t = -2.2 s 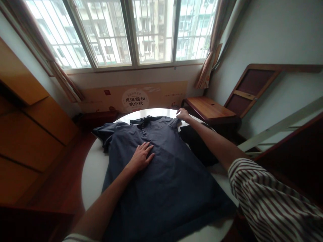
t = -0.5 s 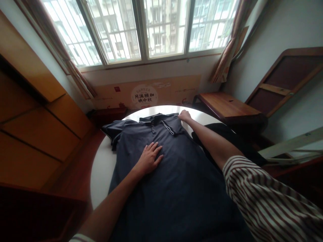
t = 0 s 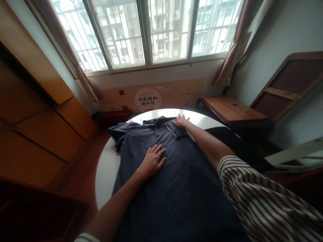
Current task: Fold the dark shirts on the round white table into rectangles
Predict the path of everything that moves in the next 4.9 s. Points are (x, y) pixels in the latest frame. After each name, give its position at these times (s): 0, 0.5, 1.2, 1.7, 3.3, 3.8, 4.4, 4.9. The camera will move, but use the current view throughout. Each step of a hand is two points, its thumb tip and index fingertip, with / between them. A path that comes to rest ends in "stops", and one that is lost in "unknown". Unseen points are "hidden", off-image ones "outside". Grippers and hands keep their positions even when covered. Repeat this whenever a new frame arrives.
navy polo shirt with white trim: (167, 172) (166, 171) (161, 172) (162, 174) (158, 171) (158, 171) (158, 171) (161, 172)
left hand: (166, 159)/(166, 149) (166, 159)/(165, 149) (118, 136)/(120, 134) unknown
right hand: (172, 121)/(173, 118) (165, 121)/(166, 118) (165, 167)/(162, 155) (164, 167)/(162, 155) unknown

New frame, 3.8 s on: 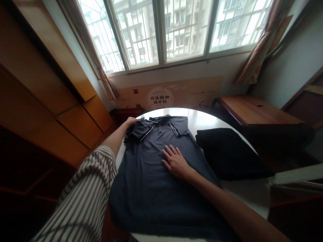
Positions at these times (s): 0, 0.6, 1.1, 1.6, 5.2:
left hand: (142, 120)/(138, 121) (138, 117)/(137, 117) (145, 136)/(146, 130) (134, 231)/(148, 211) (97, 137)/(98, 137)

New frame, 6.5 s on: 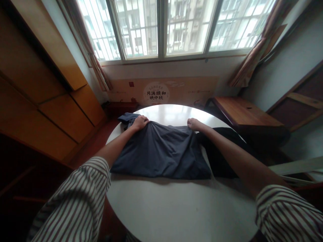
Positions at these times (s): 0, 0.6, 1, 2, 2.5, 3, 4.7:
navy polo shirt with white trim: (161, 151) (161, 150) (158, 149) (158, 150) (163, 158) (161, 158) outside
left hand: (149, 121)/(149, 122) (128, 152)/(126, 147) (122, 150)/(122, 149) (130, 168)/(139, 164) (130, 169)/(132, 168) unknown
right hand: (188, 126)/(187, 125) (195, 158)/(202, 158) (196, 160)/(202, 160) (200, 174)/(191, 172) (209, 178)/(206, 183) (186, 149)/(181, 142) outside

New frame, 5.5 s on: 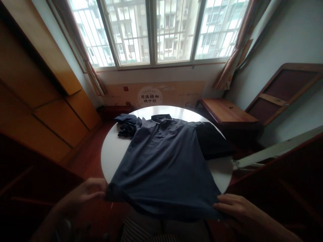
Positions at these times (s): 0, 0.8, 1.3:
navy polo shirt with white trim: (163, 161) (163, 159) (161, 152)
left hand: (105, 193)/(104, 198) (147, 124)/(145, 122) (139, 106)/(137, 103)
right hand: (219, 210)/(214, 212) (172, 125)/(173, 121) (167, 114)/(167, 110)

